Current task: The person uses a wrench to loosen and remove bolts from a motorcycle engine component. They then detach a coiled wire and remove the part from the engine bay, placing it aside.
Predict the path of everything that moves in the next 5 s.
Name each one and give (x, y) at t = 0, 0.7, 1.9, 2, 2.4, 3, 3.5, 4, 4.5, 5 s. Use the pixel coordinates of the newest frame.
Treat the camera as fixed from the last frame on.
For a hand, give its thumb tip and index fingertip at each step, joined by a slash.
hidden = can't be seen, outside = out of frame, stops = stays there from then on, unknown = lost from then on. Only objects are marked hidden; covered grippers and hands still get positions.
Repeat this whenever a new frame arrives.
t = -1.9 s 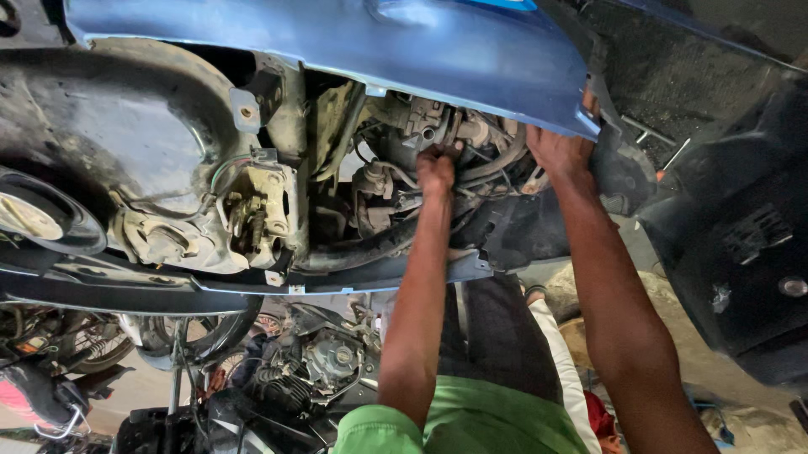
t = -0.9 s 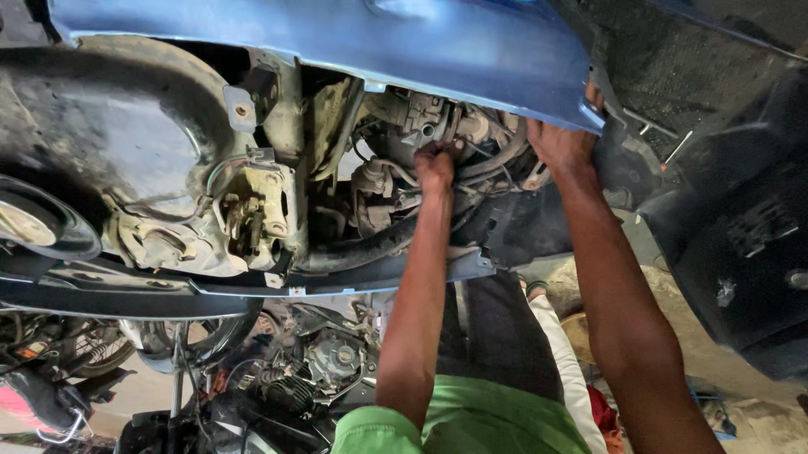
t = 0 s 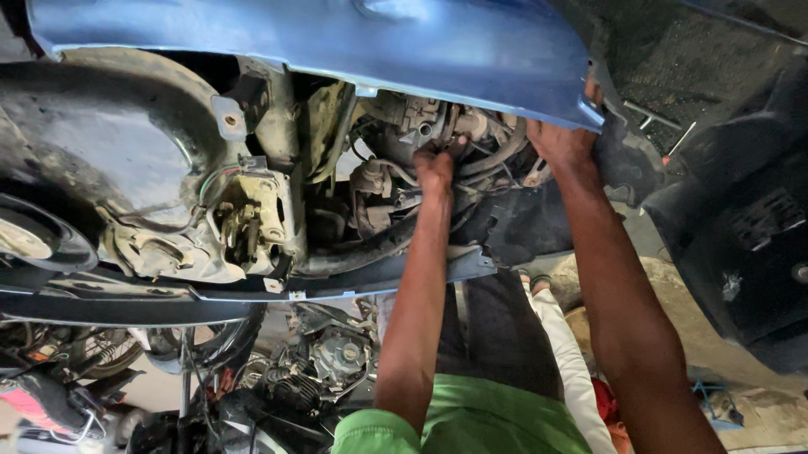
left hand: (466, 135)/(454, 126) (467, 122)/(457, 127) (462, 127)/(457, 133) (463, 128)/(458, 127) (463, 122)/(454, 134) (461, 126)/(454, 129) (459, 132)/(451, 142) (460, 131)/(452, 139) (459, 135)/(441, 136) (430, 128)/(427, 125)

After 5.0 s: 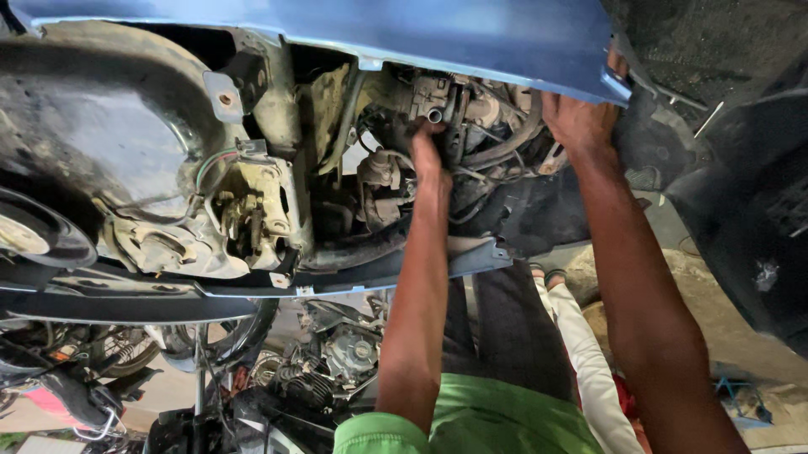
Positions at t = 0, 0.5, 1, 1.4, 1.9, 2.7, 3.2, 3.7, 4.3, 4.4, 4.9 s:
left hand: (439, 115)/(436, 113) (444, 128)/(424, 110) (446, 128)/(428, 112) (420, 115)/(425, 103) (447, 115)/(401, 94) (445, 126)/(404, 90) (444, 128)/(412, 94) (446, 129)/(412, 93) (445, 127)/(401, 96) (445, 126)/(412, 94) (445, 125)/(400, 93)
right hand: (535, 59)/(571, 22) (534, 65)/(569, 24) (538, 69)/(570, 26) (536, 63)/(563, 18) (456, 100)/(447, 109) (457, 105)/(458, 108) (464, 105)/(461, 110) (458, 113)/(459, 112) (461, 109)/(459, 109) (463, 114)/(462, 108) (463, 106)/(463, 111)

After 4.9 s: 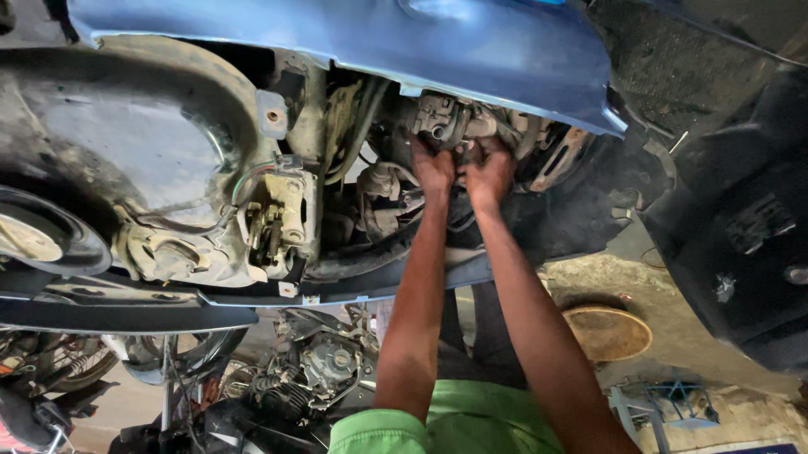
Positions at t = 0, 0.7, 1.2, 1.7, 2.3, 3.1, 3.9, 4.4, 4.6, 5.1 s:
grey metal carburetor: (439, 116) (439, 116) (441, 119) (434, 132) (434, 131) (430, 132) (427, 127) (425, 132) (432, 166) (455, 194)
small steel bolt: hidden (485, 148) (484, 151) (491, 148) (463, 170) hidden hidden hidden hidden hidden
grey rubber fuel hose: hidden hidden (362, 118) (362, 118) (362, 118) (362, 118) (362, 118) (362, 118) (380, 147) (404, 100)
left hand: (443, 141)/(402, 108) (432, 126)/(419, 115) (430, 91)/(414, 111) (424, 110)/(409, 98) (418, 112)/(419, 109) (414, 128)/(410, 135) (377, 92)/(384, 86) (374, 91)/(382, 82) (383, 109)/(389, 117) (411, 146)/(402, 141)
right hand: (465, 125)/(464, 130) (480, 139)/(484, 130) (489, 153)/(495, 146) (490, 146)/(495, 143) (470, 138)/(463, 122) (414, 130)/(448, 101) (406, 131)/(436, 92) (414, 154)/(425, 117) (430, 180)/(431, 142) (473, 214)/(455, 180)

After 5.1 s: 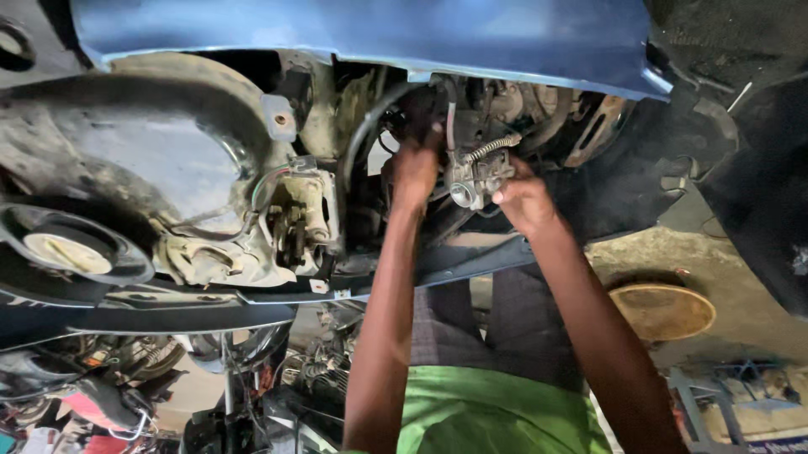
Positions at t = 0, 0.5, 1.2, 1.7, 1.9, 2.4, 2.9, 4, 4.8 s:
grey metal carburetor: (481, 178) (484, 194) (478, 200) (480, 202) (478, 201) (481, 203) (472, 195) (483, 201) (484, 196)
grey rubber fuel hose: (423, 83) (439, 87) (460, 120) (444, 128) (441, 129) (456, 126) (456, 126) hidden (443, 111)
left hand: (434, 131)/(425, 127) (454, 158)/(460, 159) (462, 155)/(469, 150) (468, 128)/(460, 104) (473, 106)/(462, 113) (412, 193)/(415, 195) (683, 305)/(705, 267) (439, 149)/(434, 155) (464, 141)/(452, 159)
right hand: (503, 197)/(481, 163) (507, 210)/(486, 178) (495, 218)/(479, 191) (498, 223)/(480, 195) (494, 221)/(476, 194) (499, 217)/(476, 187) (484, 216)/(480, 198) (494, 216)/(477, 189) (492, 216)/(478, 183)

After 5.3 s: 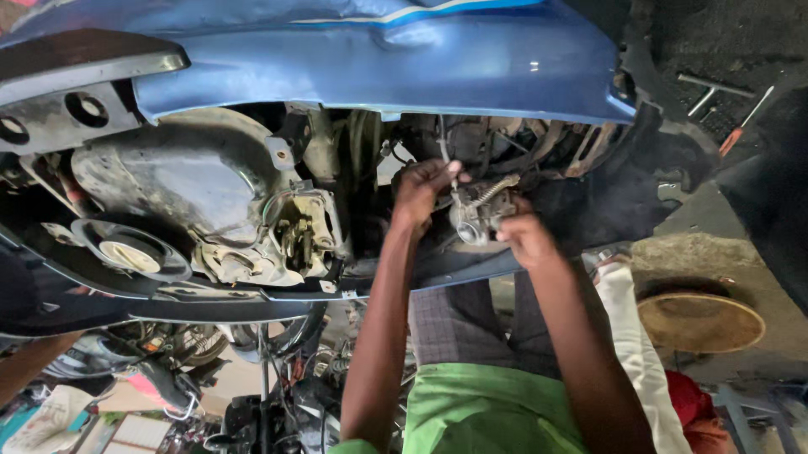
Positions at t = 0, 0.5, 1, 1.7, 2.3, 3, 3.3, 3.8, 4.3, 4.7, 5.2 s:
grey metal carburetor: (484, 213) (484, 218) (478, 214) (468, 179) (461, 171) (457, 178) (454, 182) (452, 181) (447, 180) (472, 191) (472, 177)
grey rubber fuel hose: (443, 141) (433, 155) (392, 140) (381, 139) stops
left hand: (457, 164)/(462, 170) (457, 180)/(457, 177) (429, 160)/(423, 159) (483, 188)/(446, 152) (486, 192)/(448, 139) (471, 174)/(444, 145) (459, 165)/(438, 149) (452, 159)/(444, 159) (453, 154)/(450, 152) (478, 218)/(474, 172) (462, 214)/(456, 144)
right hand: (504, 229)/(485, 195) (508, 235)/(484, 205) (489, 230)/(481, 204) (473, 210)/(481, 175) (531, 168)/(519, 170) (503, 156)/(498, 140) (506, 159)/(496, 148) (507, 157)/(495, 147) (495, 160)/(488, 143) (527, 185)/(512, 172) (523, 187)/(505, 172)

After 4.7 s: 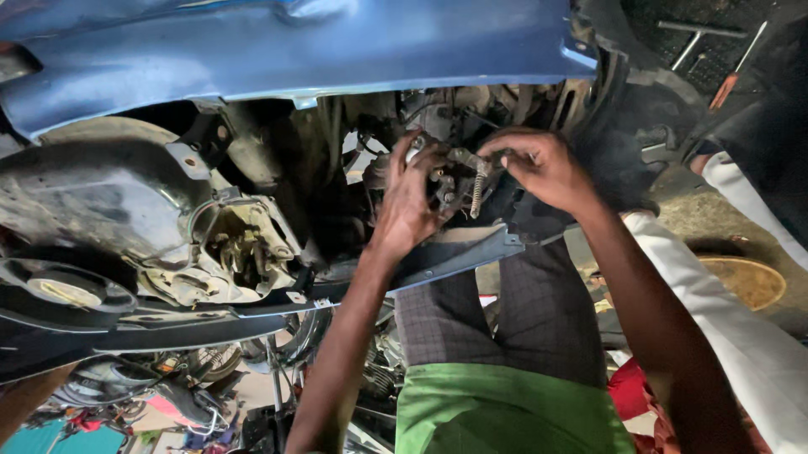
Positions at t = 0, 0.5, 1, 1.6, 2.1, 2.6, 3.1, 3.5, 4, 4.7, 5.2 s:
grey metal carburetor: (442, 177) (442, 162) (445, 164) (436, 150) (426, 137) (443, 149) (427, 139) (426, 137) (427, 137) (425, 128) (422, 138)
left hand: (453, 206)/(439, 156) (436, 203)/(421, 128) (436, 133)/(432, 134) (412, 113)/(415, 115) (387, 135)/(387, 130) (421, 69)/(411, 71) (373, 67)/(366, 75) (387, 64)/(380, 75) (382, 59)/(388, 77) (403, 97)/(409, 104) (387, 111)/(374, 86)
right hand: (502, 164)/(482, 151) (497, 167)/(476, 153) (488, 156)/(477, 148) (482, 152)/(470, 145) (483, 151)/(457, 127) (483, 156)/(459, 129) (480, 150)/(454, 127) (482, 150)/(454, 127) (481, 146)/(454, 127) (479, 141)/(456, 105) (463, 111)/(443, 87)

